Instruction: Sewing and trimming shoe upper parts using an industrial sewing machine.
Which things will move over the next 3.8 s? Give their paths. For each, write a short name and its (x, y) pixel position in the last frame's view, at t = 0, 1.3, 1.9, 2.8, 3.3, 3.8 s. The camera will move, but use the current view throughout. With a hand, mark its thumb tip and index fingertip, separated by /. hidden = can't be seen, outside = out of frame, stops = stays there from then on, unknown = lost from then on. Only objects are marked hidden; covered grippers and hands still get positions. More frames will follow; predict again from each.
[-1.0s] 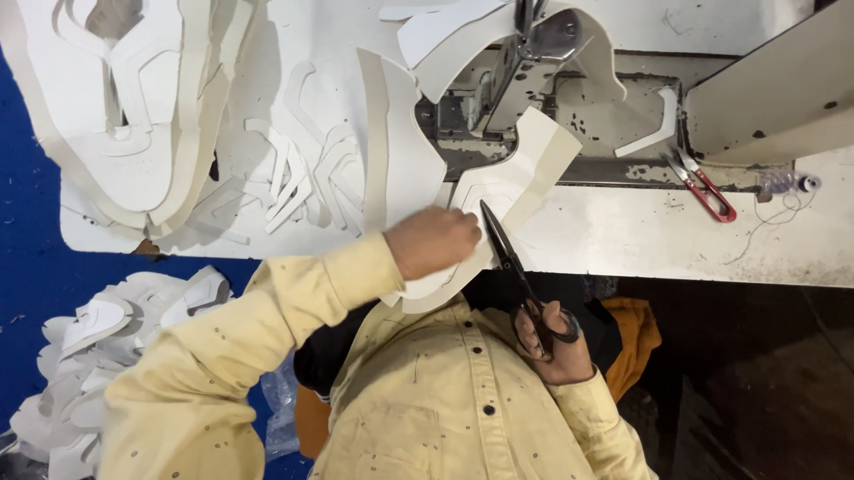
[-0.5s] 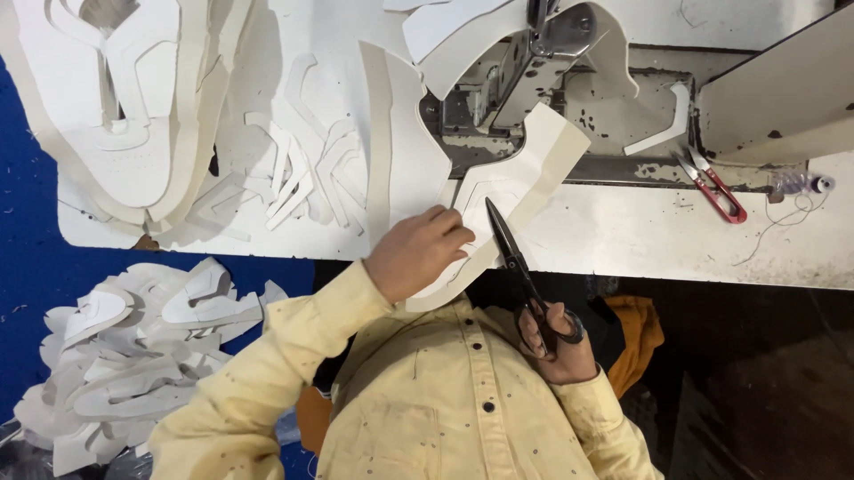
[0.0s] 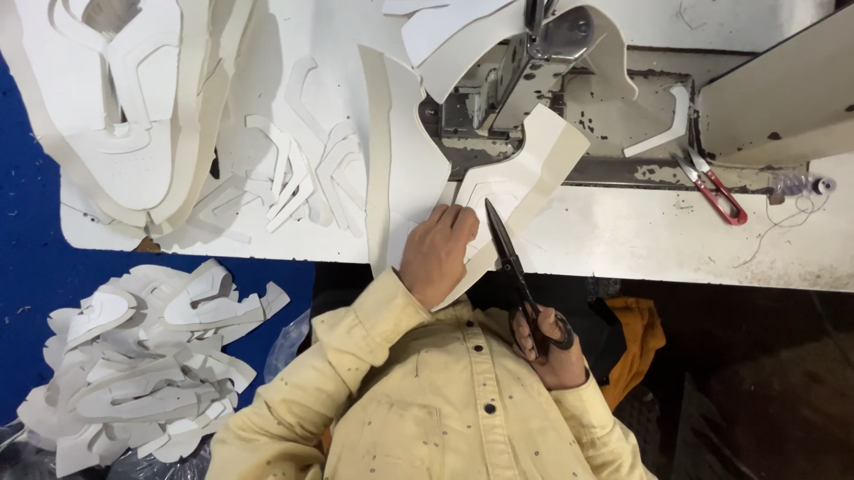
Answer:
large black scissors: (524, 291) (524, 311) (525, 310) (646, 240) (645, 191) (645, 191)
white U-shaped shoe upper with beige edge: (463, 232) (467, 232) (466, 234) (467, 238) (475, 237) (472, 215)
left hand: (460, 250)/(468, 244) (447, 240)/(449, 237) (453, 237)/(447, 233) (315, 217)/(305, 195) (439, 205)/(385, 161) (467, 175)/(389, 114)
right hand: (552, 310)/(526, 334) (574, 324)/(546, 349) (573, 326)/(545, 355) (633, 275)/(625, 284) (530, 261)/(534, 237) (523, 242)/(524, 221)

